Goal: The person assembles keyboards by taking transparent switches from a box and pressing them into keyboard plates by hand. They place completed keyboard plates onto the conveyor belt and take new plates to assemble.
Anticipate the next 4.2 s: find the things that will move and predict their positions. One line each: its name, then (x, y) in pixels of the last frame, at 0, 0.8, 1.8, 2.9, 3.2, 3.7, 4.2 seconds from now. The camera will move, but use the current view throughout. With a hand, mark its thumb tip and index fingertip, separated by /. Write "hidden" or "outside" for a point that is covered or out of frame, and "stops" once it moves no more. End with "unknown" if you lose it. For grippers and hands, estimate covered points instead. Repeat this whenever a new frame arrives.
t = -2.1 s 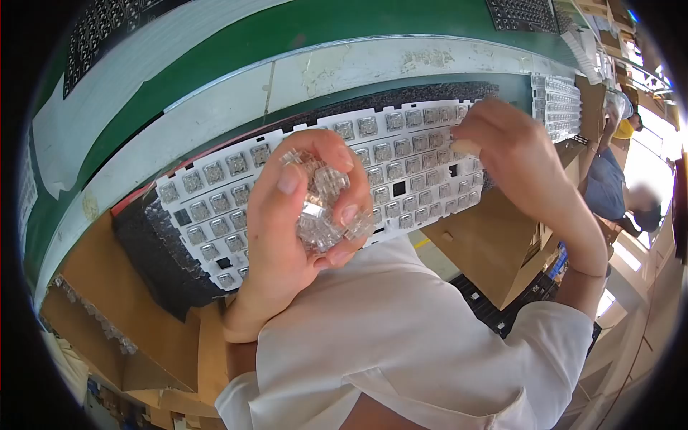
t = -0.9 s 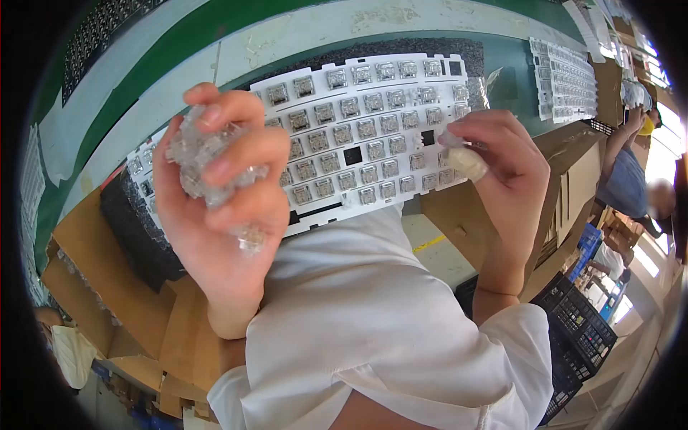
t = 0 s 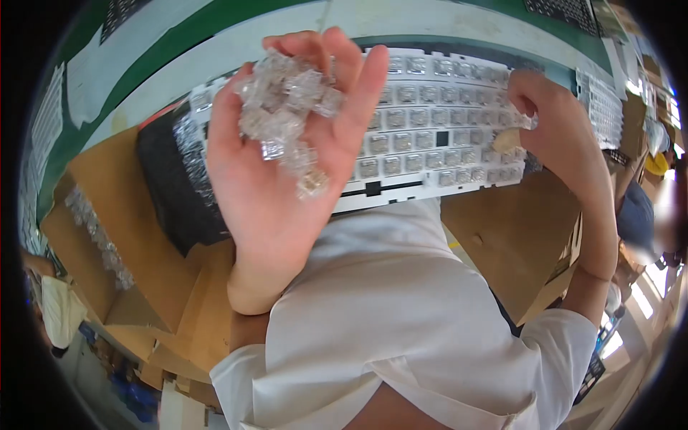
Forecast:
handful of transparent switches: (285, 110) (223, 122) (183, 153) (205, 147) (173, 155) (170, 155) (141, 137)
transparent switch: hidden hidden hidden (228, 180) (218, 168) (214, 172) (319, 127)
left hand: (248, 84)/(264, 44) (183, 105)/(185, 81) (150, 137)/(146, 124) (167, 132)/(173, 113) (140, 138)/(147, 116) (143, 150)/(155, 125) (117, 133)/(118, 108)
right hand: (524, 128)/(520, 102) (444, 152)/(455, 126) (466, 157)/(438, 132) (328, 210)/(320, 146) (233, 203)/(224, 145) (230, 200)/(203, 135) (346, 133)/(318, 100)

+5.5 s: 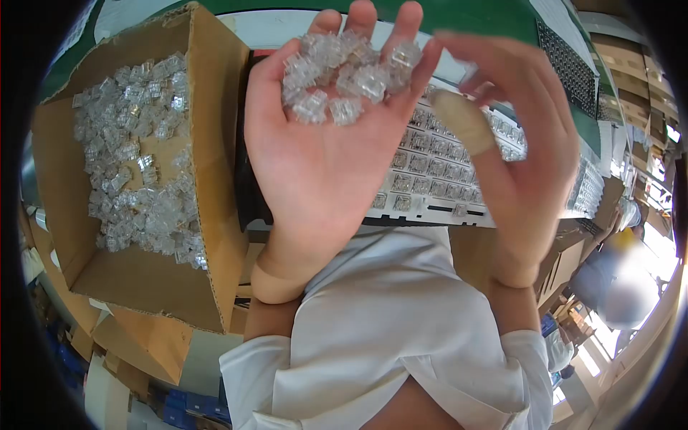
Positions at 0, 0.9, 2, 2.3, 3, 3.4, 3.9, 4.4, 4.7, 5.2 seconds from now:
white keyboard plate with switches: (432, 156) (432, 156) (432, 156) (432, 156) (432, 156) (459, 160) (456, 156) (640, 182) hidden outside
handful of transparent switches: (344, 73) (308, 68) (314, 75) (307, 76) (332, 92) (321, 148) (296, 202) (275, 213) (284, 215) (284, 214)
left hand: (301, 52)/(340, 23) (270, 51)/(302, 20) (274, 46)/(307, 18) (271, 46)/(305, 17) (295, 64)/(322, 61) (316, 130)/(347, 147) (296, 193)/(326, 190) (240, 195)/(292, 193) (254, 185)/(292, 188) (250, 187)/(292, 194)
right hand: (423, 108)/(450, 60) (435, 176)/(427, 130) (394, 169)/(391, 138) (356, 132)/(350, 98) (414, 129)/(416, 107) (399, 104)/(378, 60) (392, 90)/(380, 73) unknown

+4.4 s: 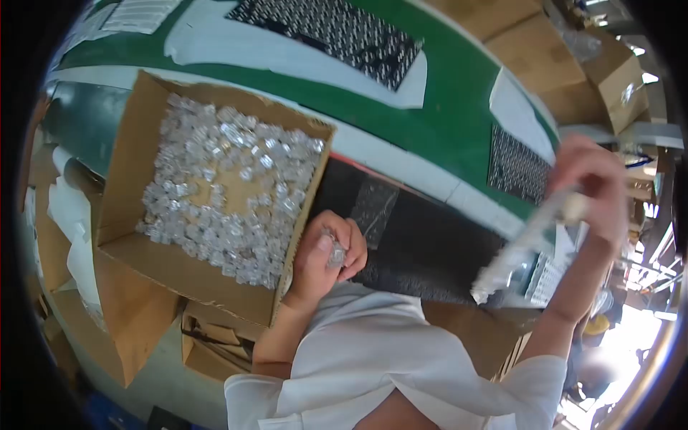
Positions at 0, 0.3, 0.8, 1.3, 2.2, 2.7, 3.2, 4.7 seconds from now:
white keyboard plate with switches: (521, 245) (603, 51) (317, 28) (343, 49) stops
white keyboard plate with switches: (545, 282) (545, 282) (545, 282) (545, 282) (556, 280) (456, 255) (444, 267) (444, 267)
handful of transparent switches: (334, 252) (336, 255) (339, 254) (376, 220) (448, 227) (475, 293) (481, 261) (487, 253)
transparent switch: hidden hidden hidden hidden hidden hidden (463, 258) (504, 265)
left hand: (323, 236)/(342, 245) (328, 234)/(343, 242) (329, 234)/(344, 245) (372, 193)/(376, 205) (445, 206)/(459, 193) (458, 272)/(491, 236) (478, 237)/(502, 228) (480, 230)/(503, 227)

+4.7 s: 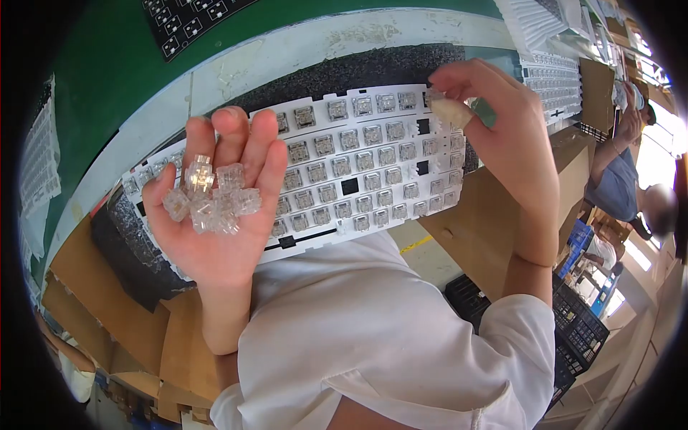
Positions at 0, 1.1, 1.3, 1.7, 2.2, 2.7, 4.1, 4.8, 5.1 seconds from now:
handful of transparent switches: (215, 198) (201, 216) (196, 213) (213, 197) (235, 189) hidden (220, 207) stops
transparent switch: (434, 97) (443, 91) (456, 94) stops
transparent switch: hidden hidden hidden hidden (259, 160) (476, 119) (427, 127) (431, 130) (421, 131)
left hand: (151, 188)/(182, 121) (163, 191)/(216, 120) (160, 190)/(216, 116) (170, 173)/(247, 88) (175, 172)/(224, 118) unknown
right hand: (448, 105)/(441, 78) (439, 105)/(427, 80) (437, 109)/(431, 88) (444, 100)/(428, 79) (271, 189)/(253, 166) (480, 141)/(466, 98) (453, 144)/(427, 124) (438, 140)/(428, 111) (452, 138)/(419, 114)

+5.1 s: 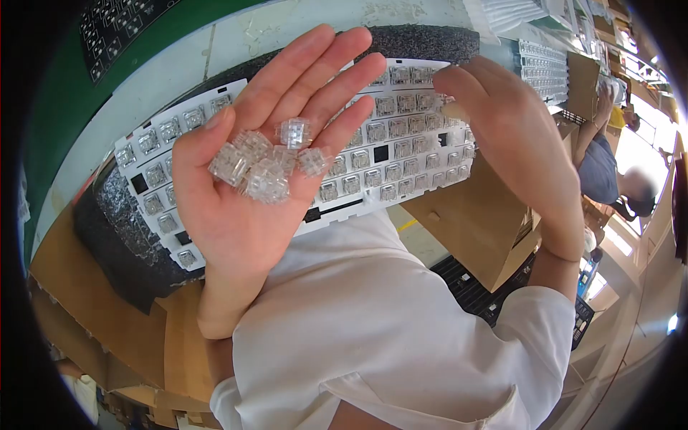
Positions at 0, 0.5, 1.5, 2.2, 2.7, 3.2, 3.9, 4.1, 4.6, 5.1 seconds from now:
handful of transparent switches: (264, 161) (262, 162) (255, 154) (262, 158) (262, 163) (261, 165) (266, 173) (269, 179) (268, 174) (267, 167)
right hand: (477, 108)/(454, 84) (431, 139)/(444, 87) (465, 159)/(457, 128) (468, 165)/(461, 144) (474, 127)/(468, 114) (468, 127)/(474, 119) (472, 161)/(464, 144) (469, 164)/(463, 144) (470, 149)/(469, 141) (347, 163)/(326, 111)

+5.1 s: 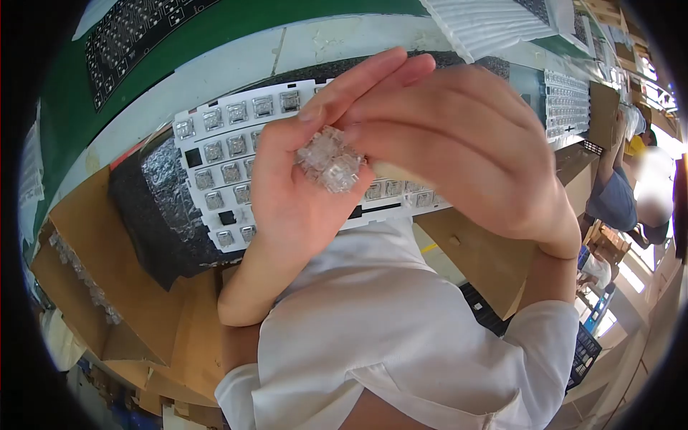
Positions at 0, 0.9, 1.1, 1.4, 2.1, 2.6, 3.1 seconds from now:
handful of transparent switches: (329, 159) (144, 150) (147, 154) (147, 159) (145, 175) stops
transparent switch: hidden (425, 164) (423, 162) (404, 163) hidden hidden hidden
transparent switch: hidden hidden hidden hidden (168, 165) (348, 229) (339, 221)
left hand: (298, 104)/(393, 54) (113, 133)/(131, 56) (117, 140)/(133, 62) (113, 147)/(144, 58) (96, 152)/(163, 56) (96, 155)/(135, 65) (92, 170)/(124, 80)
right hand: (395, 165)/(386, 118) (446, 176)/(438, 162) (453, 179)/(439, 163) (463, 151)/(445, 138) (190, 175)/(172, 147) (362, 237)/(352, 219) (364, 237)/(348, 224)

